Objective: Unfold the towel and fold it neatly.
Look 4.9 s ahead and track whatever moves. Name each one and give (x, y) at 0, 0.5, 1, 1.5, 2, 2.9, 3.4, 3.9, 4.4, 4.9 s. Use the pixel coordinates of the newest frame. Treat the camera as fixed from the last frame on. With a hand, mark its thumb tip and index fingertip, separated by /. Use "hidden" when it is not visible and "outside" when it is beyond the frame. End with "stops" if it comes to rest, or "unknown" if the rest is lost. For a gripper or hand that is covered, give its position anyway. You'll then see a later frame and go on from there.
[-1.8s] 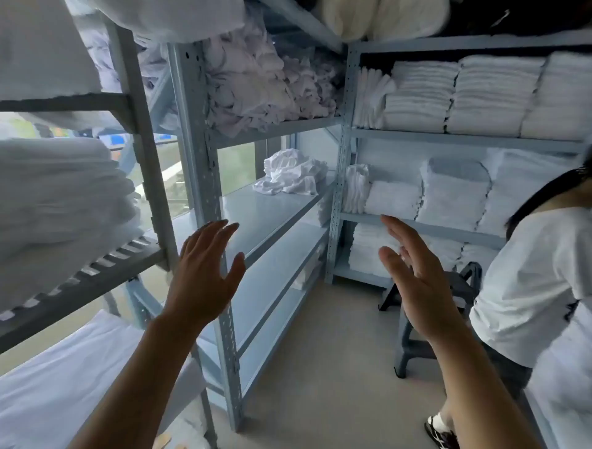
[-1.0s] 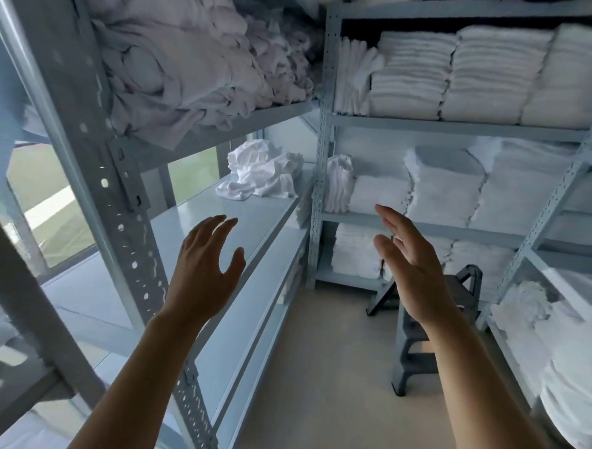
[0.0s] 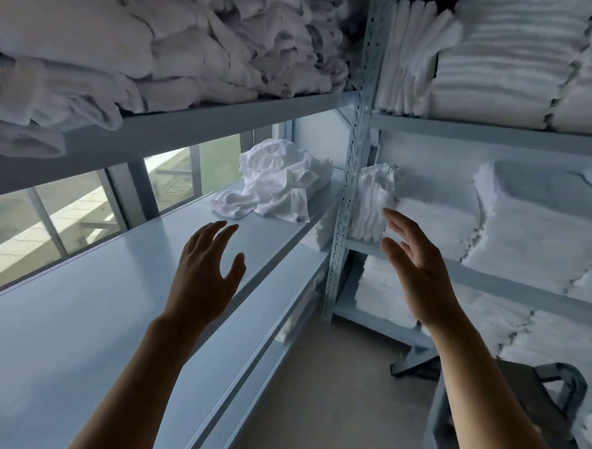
white towel: (252, 197) (252, 197) (252, 197) (252, 197) (252, 197) (256, 194) (242, 197) (212, 220) (205, 241) (201, 244)
left hand: (243, 252)/(234, 227) (261, 213)/(251, 196) (265, 190)/(257, 179) (269, 179)/(260, 172) (279, 183)/(264, 173) (267, 194)/(266, 189) (243, 196)/(244, 193) (212, 220)/(212, 216) (215, 238)/(179, 239) (211, 257)/(191, 243)
right hand: (384, 240)/(384, 208) (349, 191)/(350, 174) (326, 172)/(327, 159) (313, 162)/(313, 152) (299, 165)/(296, 156) (291, 183)/(285, 180) (271, 190)/(267, 185) (240, 218)/(234, 215) (230, 239)/(225, 218) (221, 254)/(209, 224)

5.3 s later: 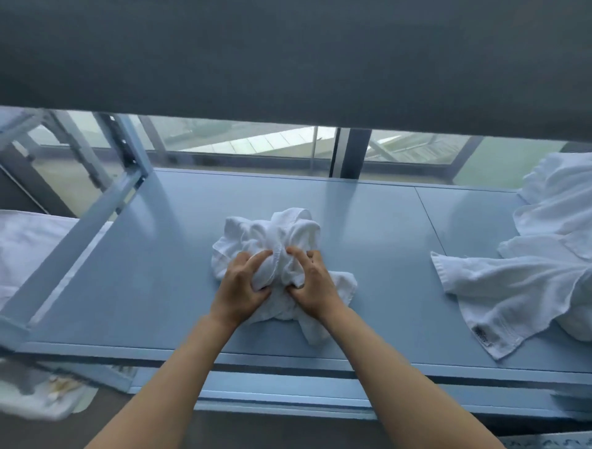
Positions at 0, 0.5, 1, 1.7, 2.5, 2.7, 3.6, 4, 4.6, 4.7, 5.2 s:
white towel: (278, 259) (180, 238) (168, 259) (169, 267) stops
white towel with label: (513, 292) (513, 292) (513, 292) (513, 292) (513, 292) (513, 292) (533, 266) (476, 245) (352, 243) (335, 240) (385, 249)
left hand: (267, 288)/(269, 253) (160, 265)/(140, 233) (150, 271)/(134, 244) (354, 239)/(346, 211) outside/(585, 249) outside (577, 269)/outside (510, 248)/(521, 232) (348, 234)/(352, 215) (333, 227)/(334, 209) (385, 221)/(392, 202)
right hand: (289, 285)/(286, 249) (160, 273)/(171, 227) (174, 284)/(174, 243) (402, 230)/(414, 203) outside outside outside (554, 262)/(563, 257) (390, 253)/(392, 246) (369, 252)/(372, 246) (437, 250)/(448, 233)

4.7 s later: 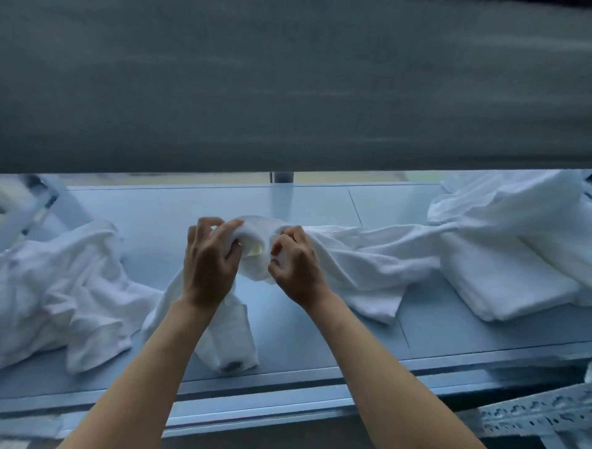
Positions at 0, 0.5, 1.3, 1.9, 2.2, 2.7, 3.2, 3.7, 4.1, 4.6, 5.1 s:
white towel with label: (264, 248) (312, 252) (354, 263) (308, 266) (240, 238) (87, 241) (89, 280) (97, 266) (120, 249) stops
left hand: (235, 240)/(236, 221) (289, 228)/(294, 209) (377, 287)/(348, 234) (301, 279)/(304, 256) (225, 255)/(200, 211) (13, 274)/outside (62, 313)/(35, 269) (72, 295)/(44, 255) (99, 268)/(77, 228) (282, 236)/(275, 206) (454, 247)/(442, 215)
right hand: (278, 261)/(278, 255) (344, 252)/(350, 234) (374, 259)/(395, 236) (310, 274)/(330, 239) (237, 248)/(268, 197) (58, 258)/(66, 194) (70, 323)/(50, 260) (68, 298)/(63, 244) (130, 270)/(126, 218) (330, 219)/(347, 184) (517, 235)/(543, 205)

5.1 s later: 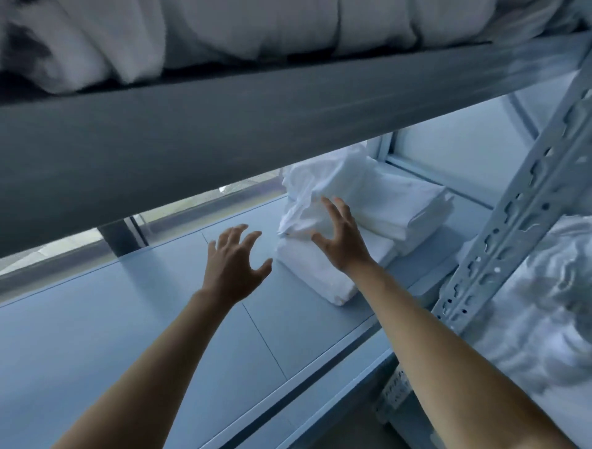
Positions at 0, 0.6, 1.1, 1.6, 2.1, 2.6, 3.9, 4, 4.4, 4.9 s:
white towel with striped border: (319, 185) (319, 185) (319, 185) (323, 179) (241, 226) (192, 286) (206, 367) (208, 369) (217, 354) (149, 392)
left hand: (271, 260)/(257, 234) (315, 247)/(301, 211) (328, 237)/(323, 200) (295, 218)/(302, 207) (220, 252)/(209, 229) (99, 366)/(100, 348) (193, 356)/(194, 331) (205, 353)/(206, 327) (188, 378)/(187, 347) (100, 420)/(98, 396)
right hand: (311, 230)/(322, 197) (332, 211)/(345, 171) (339, 206)/(343, 167) (335, 189)/(330, 183) (219, 231)/(214, 224) (138, 342)/(124, 330) (227, 391)/(230, 388) (238, 402)/(233, 400) (234, 332)/(242, 302) (169, 388)/(167, 351)

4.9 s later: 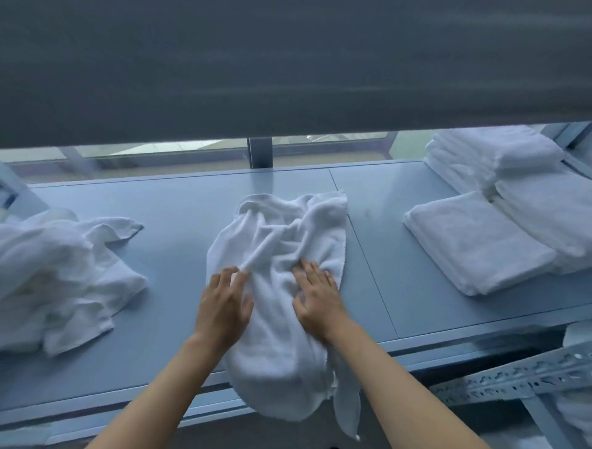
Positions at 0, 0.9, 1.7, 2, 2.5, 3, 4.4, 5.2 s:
white towel with striped border: (279, 292) (312, 307) (293, 314) (279, 314) (292, 325) (304, 327) (311, 305) (303, 292)
left hand: (246, 296)/(244, 277) (275, 302)/(271, 281) (208, 253)/(221, 213) (243, 295)/(247, 269) (252, 341)/(246, 316) (258, 340)/(252, 308) (260, 356)/(244, 324) (252, 286)/(237, 261)
right hand: (299, 297)/(295, 266) (323, 276)/(329, 251) (305, 302)/(307, 270) (297, 298)/(309, 268) (339, 318)/(346, 284) (354, 312)/(359, 280) (365, 309)/(364, 276) (355, 259)/(353, 236)

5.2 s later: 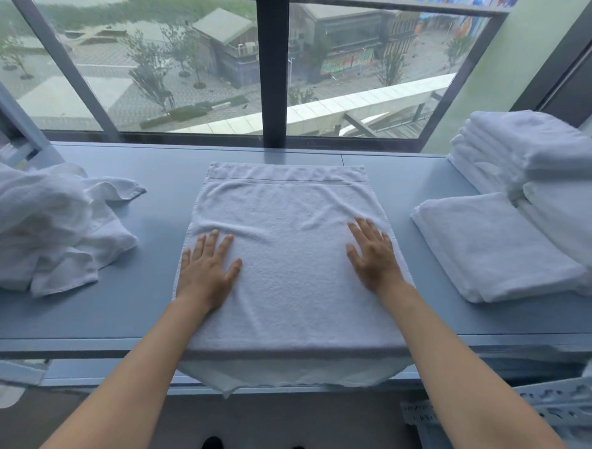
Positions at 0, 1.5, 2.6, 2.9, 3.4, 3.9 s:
white towel with striped border: (290, 273) (298, 277) (315, 335) (306, 399) outside outside
left hand: (238, 260)/(228, 233) (231, 335)/(225, 297) (199, 347)/(227, 335) (182, 348)/(215, 353) (232, 411)/(265, 438) (257, 445)/outside
right hand: (350, 247)/(351, 223) (360, 350)/(369, 286) outside/(454, 394) outside outside outside

